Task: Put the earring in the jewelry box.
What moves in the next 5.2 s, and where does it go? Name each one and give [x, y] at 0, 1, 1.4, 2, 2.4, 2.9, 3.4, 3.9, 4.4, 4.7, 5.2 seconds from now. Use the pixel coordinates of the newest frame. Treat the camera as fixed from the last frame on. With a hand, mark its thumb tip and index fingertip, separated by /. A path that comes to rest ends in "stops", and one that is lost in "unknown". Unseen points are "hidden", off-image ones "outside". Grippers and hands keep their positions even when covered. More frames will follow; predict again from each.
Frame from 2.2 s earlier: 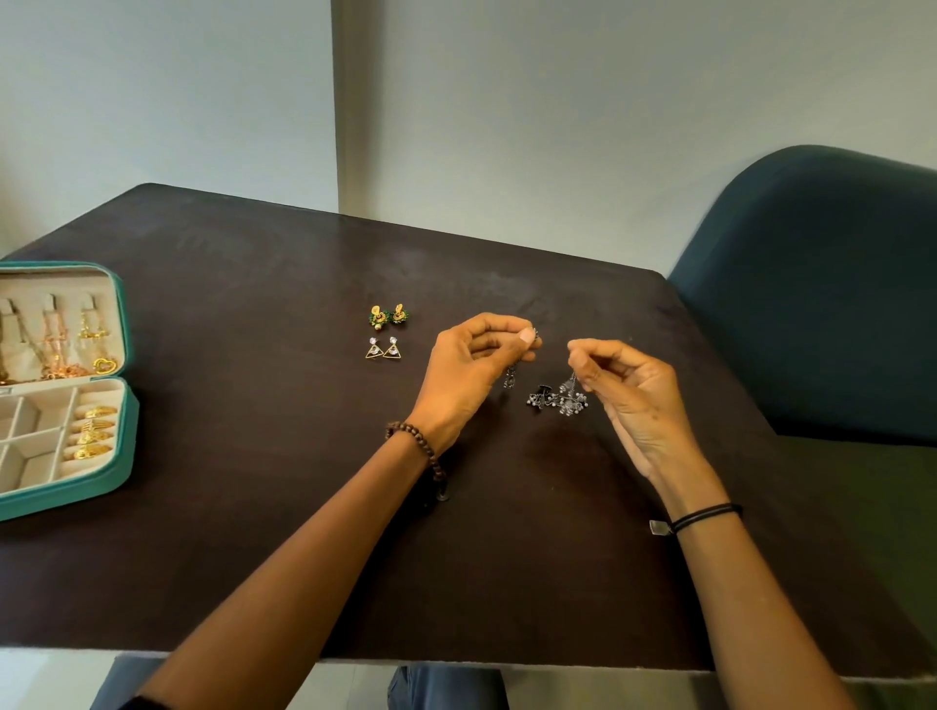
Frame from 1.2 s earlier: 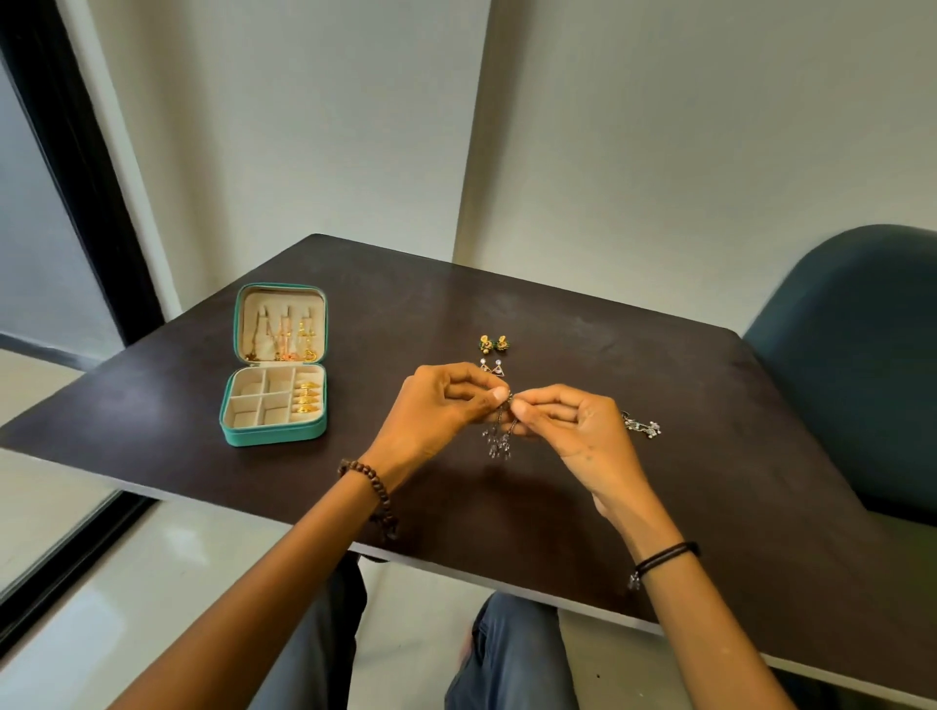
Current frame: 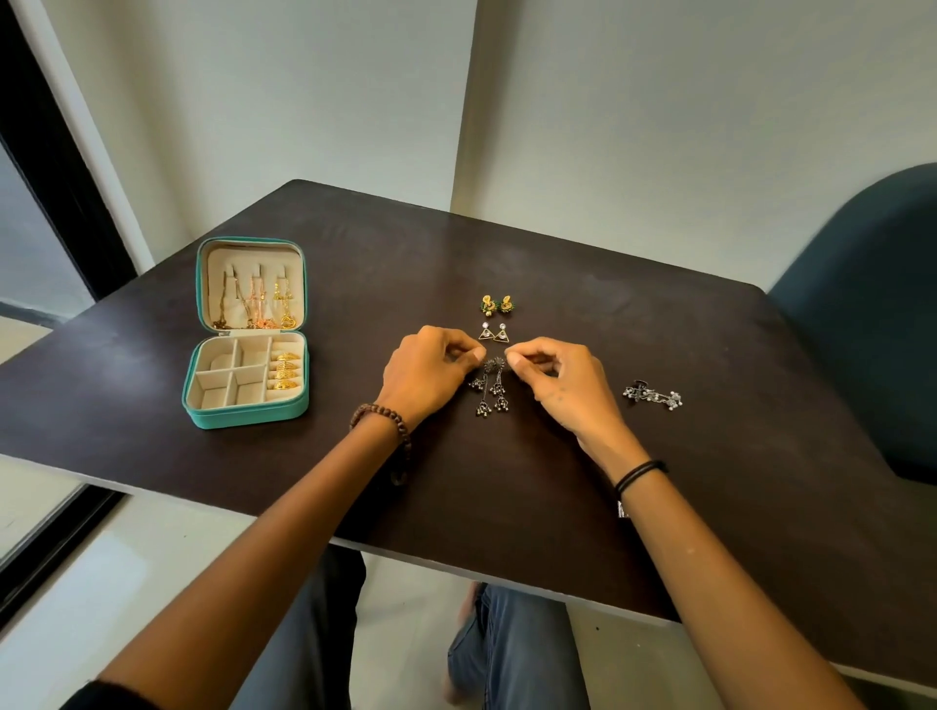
shorter silver dangling earrings: [653, 395] [647, 394] [661, 393] [657, 375] [656, 380] [657, 380] [653, 386] [648, 380] [591, 345] [498, 300] [352, 280]
left hand: [482, 348]/[484, 349] [664, 410]/[640, 381] [648, 397]/[650, 389] [642, 367]/[655, 359] [646, 364]/[650, 358] [652, 365]/[654, 359] [653, 368]/[659, 362] [651, 354]/[650, 349] [609, 287]/[605, 285] [505, 246]/[497, 252] [343, 218]/[345, 222]
right hand: [512, 352]/[505, 352] [655, 381]/[650, 374] [653, 387]/[645, 379] [688, 352]/[682, 338] [680, 358]/[678, 345] [681, 357]/[672, 343] [660, 370]/[660, 366] [666, 366]/[664, 356] [611, 315]/[610, 300] [520, 279]/[518, 267] [370, 253]/[374, 232]

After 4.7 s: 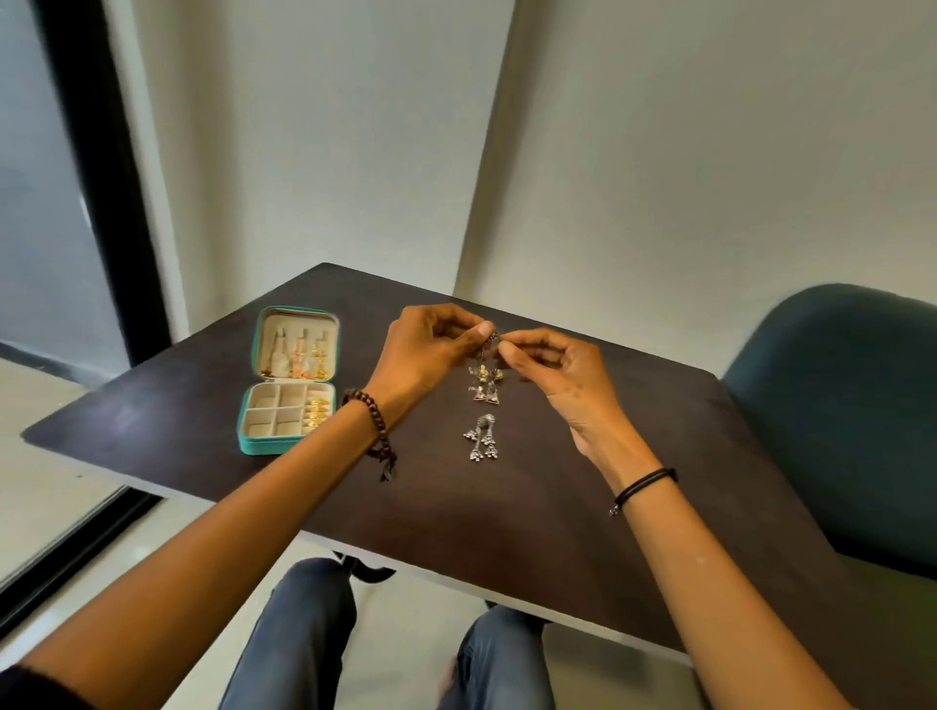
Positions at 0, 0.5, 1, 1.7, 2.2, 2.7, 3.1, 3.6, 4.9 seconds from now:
shorter silver dangling earrings: [488, 363] [386, 343] [371, 340] [307, 350] [251, 376] [254, 392] stops
left hand: [494, 326]/[488, 329] [383, 301]/[382, 303] [366, 309]/[372, 303] [297, 324]/[296, 322] [245, 344]/[246, 344] [247, 374]/[249, 378] [239, 373]/[247, 366] [381, 385]/[384, 370] [483, 437]/[485, 428]
right hand: [503, 348]/[503, 341] [398, 325]/[402, 311] [386, 324]/[388, 311] [319, 334]/[320, 332] [267, 350]/[269, 348] [262, 378]/[261, 376] [282, 376]/[277, 372] [410, 397]/[405, 395] [487, 433]/[486, 424]

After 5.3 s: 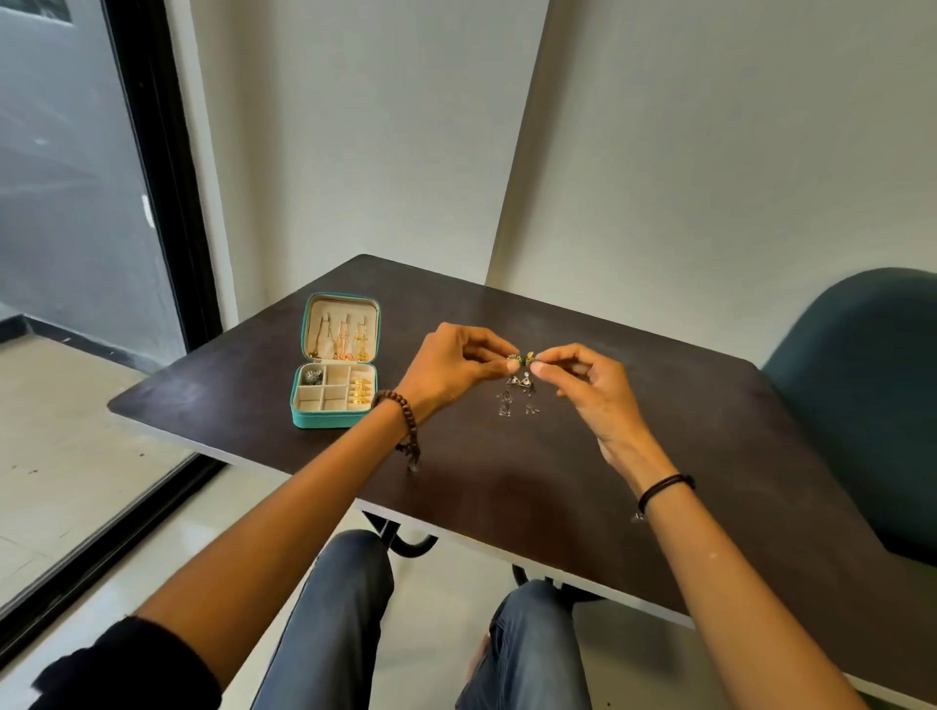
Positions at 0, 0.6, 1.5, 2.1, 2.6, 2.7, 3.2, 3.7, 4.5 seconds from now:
long silver dangling earrings: [518, 391] [461, 328] [333, 358] [335, 377] stops
left hand: [516, 370]/[514, 357] [468, 299]/[470, 289] [331, 334]/[333, 325] [328, 363]/[327, 355] [350, 359]/[352, 345] [378, 356]/[379, 347] [489, 389]/[488, 382] [524, 366]/[513, 361] [521, 368]/[519, 364]
right hand: [535, 368]/[536, 361] [479, 311]/[476, 301] [348, 342]/[347, 333] [343, 368]/[340, 356] [386, 361]/[381, 355] [407, 362]/[403, 356] [522, 383]/[521, 377] [525, 370]/[527, 365] [533, 369]/[526, 373]

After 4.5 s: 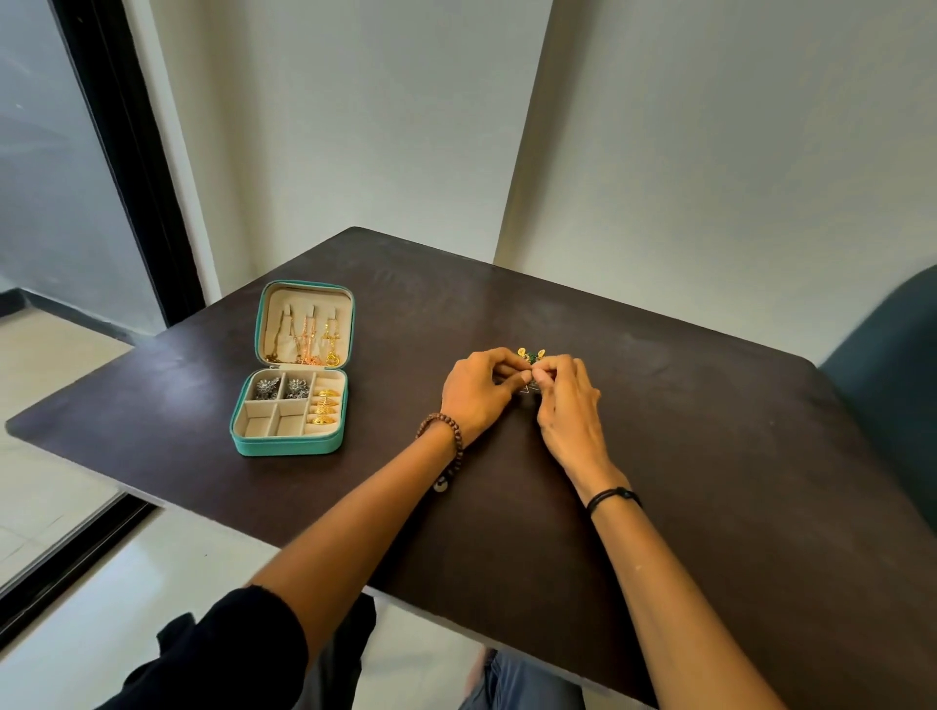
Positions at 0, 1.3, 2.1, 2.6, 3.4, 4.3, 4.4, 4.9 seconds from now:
small triangular earrings: [530, 385] [436, 352] [248, 415] [255, 424] stops
left hand: [530, 374]/[529, 368] [423, 344]/[430, 325] [236, 402]/[244, 384] [254, 400]/[262, 388] [403, 370]/[406, 368] [524, 340]/[517, 339] [529, 346]/[523, 344] [531, 347]/[528, 344]
right hand: [546, 375]/[537, 379] [444, 354]/[443, 330] [247, 413]/[247, 399] [287, 392]/[284, 387] [426, 383]/[421, 377] [543, 341]/[547, 351] [541, 349]/[542, 353] [542, 350]/[539, 347]

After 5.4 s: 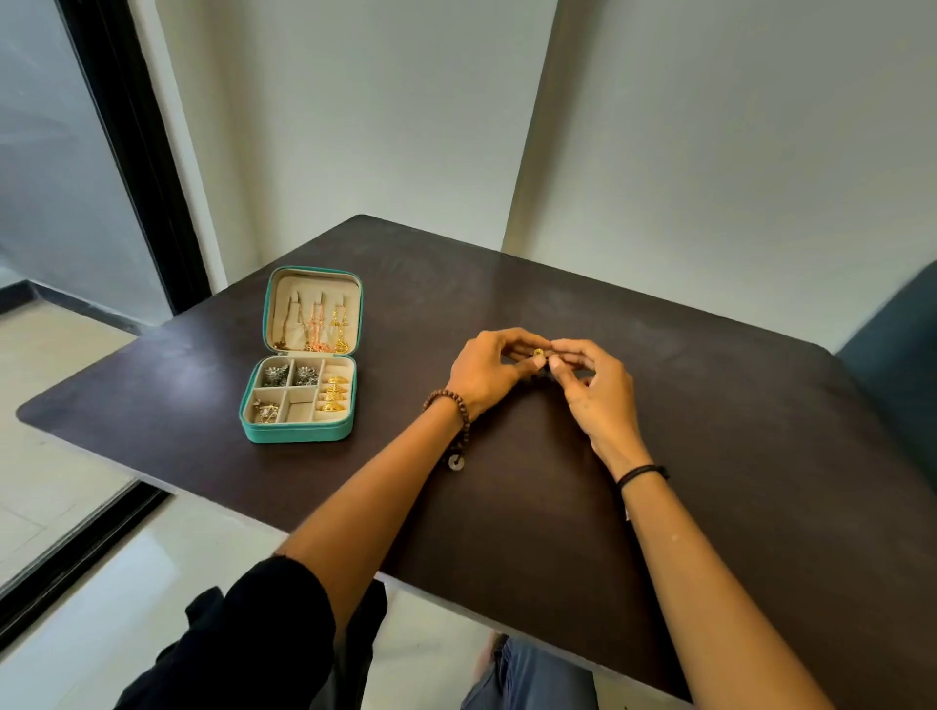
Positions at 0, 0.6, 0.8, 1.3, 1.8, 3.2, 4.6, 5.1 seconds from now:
gold and green earrings: [543, 360] [529, 389] [506, 366] [420, 344] [297, 354] [285, 409] stops
left hand: [545, 361]/[549, 346] [523, 389]/[524, 374] [494, 345]/[497, 336] [410, 319]/[410, 305] [283, 333]/[282, 322] [295, 372]/[291, 378] [250, 375]/[258, 367] [263, 402]/[270, 389]
right hand: [553, 358]/[552, 346] [543, 387]/[546, 372] [535, 360]/[534, 346] [431, 333]/[436, 321] [318, 360]/[324, 340] [332, 377]/[330, 366] [337, 394]/[335, 385] [338, 396]/[335, 386]

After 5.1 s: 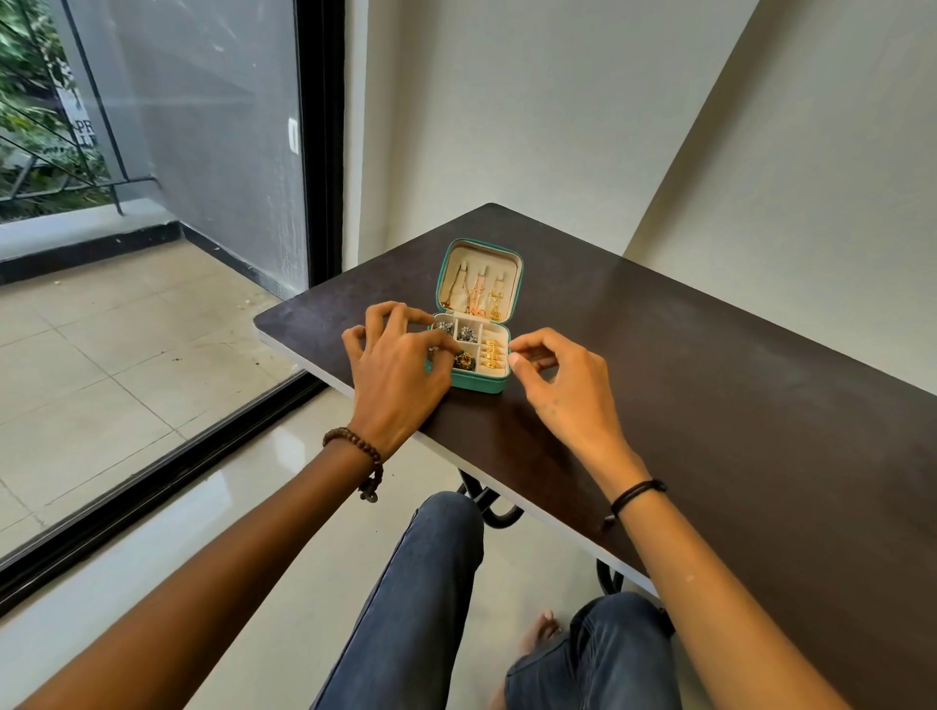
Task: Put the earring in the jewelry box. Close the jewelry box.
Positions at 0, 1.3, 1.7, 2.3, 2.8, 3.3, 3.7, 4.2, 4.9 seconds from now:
teal jewelry box: [474, 319] [556, 335] [706, 393] [748, 415] [755, 413] [752, 438] [744, 439] [733, 438] [723, 439]
left hand: [450, 349]/[452, 341] [554, 398]/[507, 323] [689, 455]/[644, 375] [704, 477]/[671, 368] [709, 478]/[677, 370] [709, 477]/[680, 370] [707, 476]/[678, 369] [694, 473]/[675, 362] [694, 472]/[663, 344]
right hand: [513, 356]/[510, 347] [581, 367]/[588, 359] [718, 430]/[724, 424] [775, 418]/[773, 425] [825, 384]/[783, 394] [812, 401]/[775, 406] [756, 419]/[757, 414] [703, 379]/[720, 404] [676, 385]/[686, 389]

